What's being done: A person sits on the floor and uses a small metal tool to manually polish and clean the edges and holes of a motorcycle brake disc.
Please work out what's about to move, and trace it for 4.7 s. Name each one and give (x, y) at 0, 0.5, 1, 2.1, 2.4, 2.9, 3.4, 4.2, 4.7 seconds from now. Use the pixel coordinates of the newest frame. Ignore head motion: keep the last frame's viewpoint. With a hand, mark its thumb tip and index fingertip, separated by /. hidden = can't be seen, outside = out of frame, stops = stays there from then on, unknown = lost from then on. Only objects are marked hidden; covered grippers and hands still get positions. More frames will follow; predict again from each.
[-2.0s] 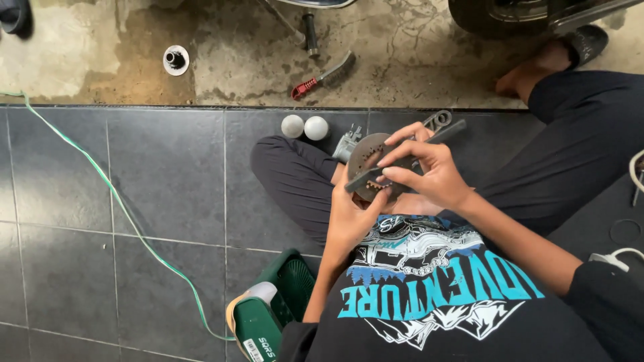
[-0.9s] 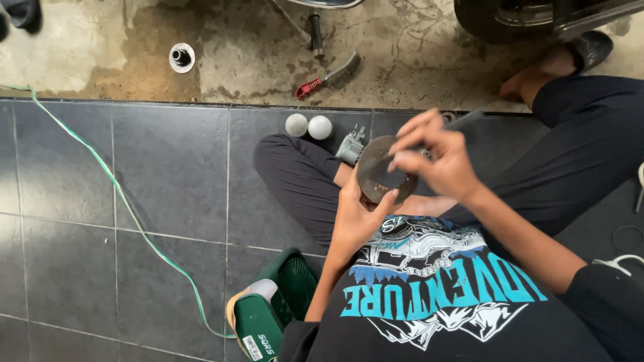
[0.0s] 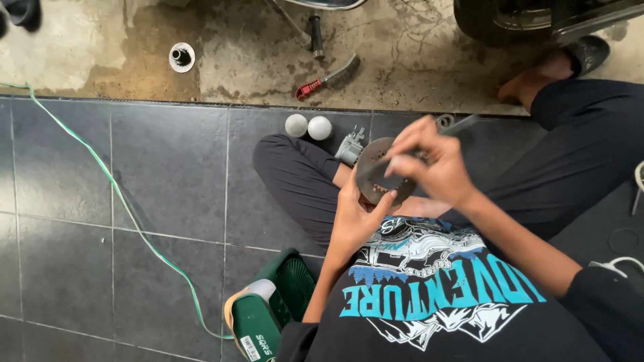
toothed metal ring disc: (386, 173) (384, 169) (384, 173) (373, 168) (367, 169) (373, 174) (364, 172) (369, 175) (372, 172)
flat metal file: (421, 148) (425, 129) (422, 144) (403, 151) (399, 151) (413, 135) (405, 135) (410, 147) (410, 149)
left hand: (391, 190)/(371, 150) (386, 189)/(370, 152) (388, 190)/(365, 149) (379, 186)/(357, 149) (375, 186)/(351, 150) (379, 188)/(357, 150) (373, 194)/(352, 156) (375, 199)/(360, 162) (377, 193)/(359, 154)
right hand: (391, 162)/(389, 154) (396, 147)/(395, 142) (392, 156)/(391, 149) (378, 165)/(378, 157) (377, 160)/(377, 153) (383, 148)/(384, 142) (382, 149)/(383, 141) (393, 156)/(394, 149) (385, 160)/(386, 152)

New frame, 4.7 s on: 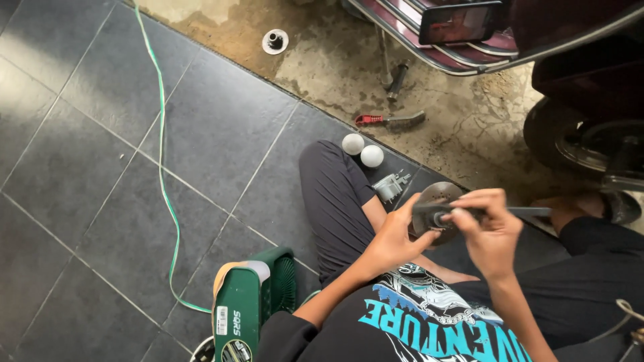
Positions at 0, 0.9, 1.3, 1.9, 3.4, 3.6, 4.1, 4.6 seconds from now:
toothed metal ring disc: (440, 213) (446, 216) (450, 221) (442, 220) (454, 231) stops
flat metal file: (483, 210) (493, 213) (504, 212) (502, 204) (512, 196) (499, 196) (493, 203) (495, 203)
left hand: (435, 233)/(435, 192) (443, 232)/(441, 190) (446, 237)/(443, 194) (438, 234)/(437, 193) (446, 229)/(468, 195) (442, 234)/(462, 199) (447, 231)/(465, 196) (443, 234)/(458, 199)
right hand: (454, 209)/(458, 202) (464, 211)/(465, 206) (471, 205)/(470, 203) (470, 202)/(470, 197) (469, 207)/(470, 202) (466, 209)/(468, 202) (459, 213)/(461, 208) (461, 212)/(462, 207)

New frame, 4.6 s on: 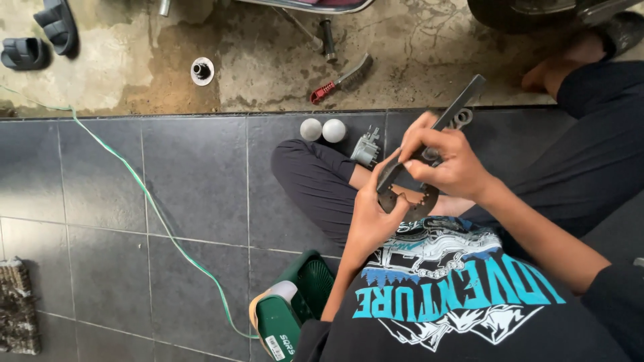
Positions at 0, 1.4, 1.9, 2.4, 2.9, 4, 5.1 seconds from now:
toothed metal ring disc: (409, 187) (412, 196) (412, 196) (410, 189) (408, 187) (414, 188) (424, 191)
flat metal file: (431, 134) (437, 126) (444, 131) (445, 117) (425, 139) (427, 141) (419, 141)
left hand: (399, 191)/(396, 149) (399, 199)/(399, 159) (400, 199)/(404, 164) (398, 194)/(398, 161) (395, 191)/(394, 158) (404, 191)/(402, 159) (413, 195)/(411, 168)

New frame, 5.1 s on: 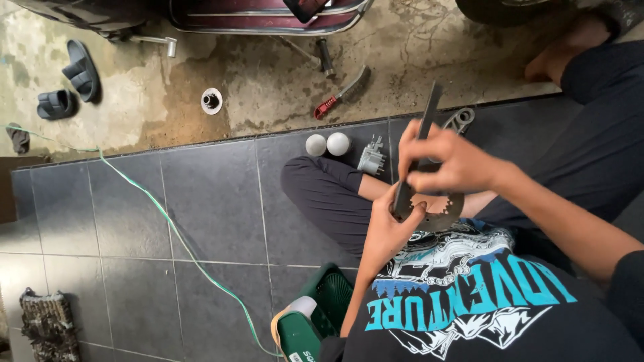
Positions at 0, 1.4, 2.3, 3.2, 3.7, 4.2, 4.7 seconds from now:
flat metal file: (418, 149) (422, 141) (435, 134) (444, 133) (438, 122) (428, 149) (436, 133)
left hand: (419, 202)/(414, 175) (422, 204)/(424, 191) (421, 201)/(417, 176) (425, 200)/(417, 170) (426, 200)/(416, 170) stops
right hand: (410, 177)/(408, 174) (412, 173)/(411, 170) (420, 175)/(418, 171) (426, 171)/(425, 166) (422, 163)/(422, 158) (420, 177)/(418, 173) (419, 168)/(416, 162)

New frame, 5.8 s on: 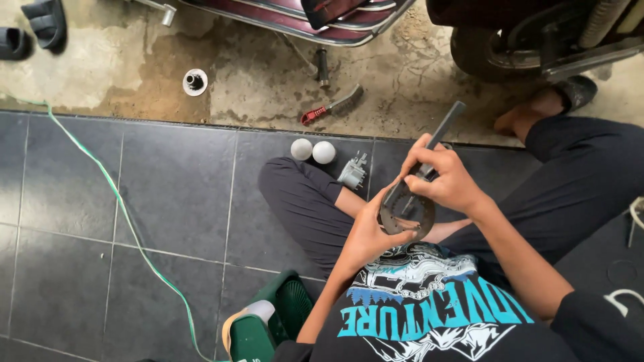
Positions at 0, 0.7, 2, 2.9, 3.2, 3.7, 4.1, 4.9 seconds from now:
toothed metal ring disc: (406, 211) (396, 202) (406, 193) (401, 200) (398, 199) (401, 205) stops
flat metal file: (424, 154) (413, 169) (459, 136) (447, 140) (447, 141) (425, 160) (440, 147) (431, 162)
left hand: (418, 232)/(399, 179) (402, 214)/(383, 173) (405, 212)/(388, 171) (397, 215)/(386, 181) stops
right hand: (402, 188)/(401, 182) (397, 183)/(396, 181) (418, 161)/(418, 158) (418, 165)/(415, 162) (414, 166)/(413, 163) (405, 176)/(403, 173) (410, 172)/(409, 169) (409, 180)/(407, 176)

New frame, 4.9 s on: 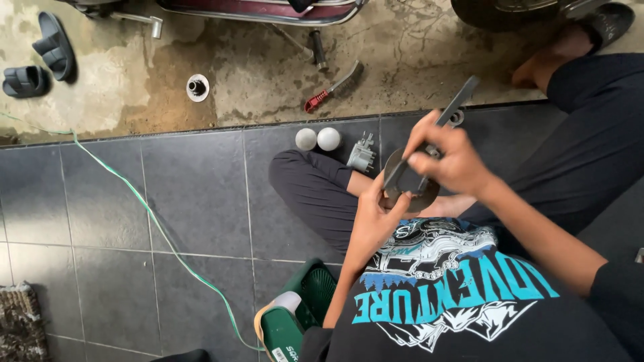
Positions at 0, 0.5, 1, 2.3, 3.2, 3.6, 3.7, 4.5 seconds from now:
toothed metal ring disc: (412, 179) (410, 179) (410, 178) (418, 157) (398, 189) (400, 192) stops
flat metal file: (432, 133) (434, 125) (439, 119) (446, 140) (434, 133) (421, 149) (435, 122) (426, 130)
left hand: (404, 191)/(392, 159) (402, 190)/(391, 157) (404, 193)/(393, 159) (372, 176)/(392, 139) (354, 154)/(402, 147) (354, 158)/(401, 159) (354, 158)/(410, 160) (359, 158)/(410, 154)
right hand: (411, 156)/(409, 151) (407, 155)/(405, 150) (415, 142)/(415, 137) (432, 149)/(447, 142) (397, 178)/(399, 170) (395, 183)/(398, 174) (398, 170)/(404, 162) (396, 176)/(400, 167)

